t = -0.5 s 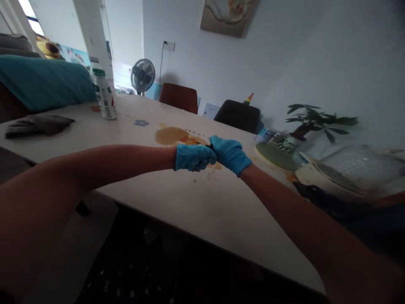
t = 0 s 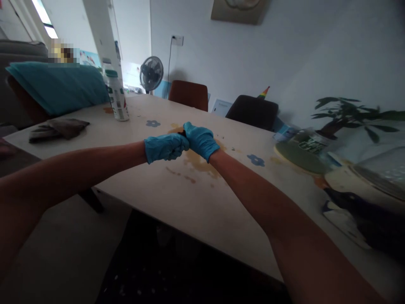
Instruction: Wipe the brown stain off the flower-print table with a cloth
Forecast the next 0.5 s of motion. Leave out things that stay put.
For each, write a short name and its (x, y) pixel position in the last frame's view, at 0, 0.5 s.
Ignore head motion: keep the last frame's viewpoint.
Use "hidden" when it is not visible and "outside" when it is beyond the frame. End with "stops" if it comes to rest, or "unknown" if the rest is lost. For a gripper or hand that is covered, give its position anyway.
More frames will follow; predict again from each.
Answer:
dark cloth: (212, 142) (198, 134)

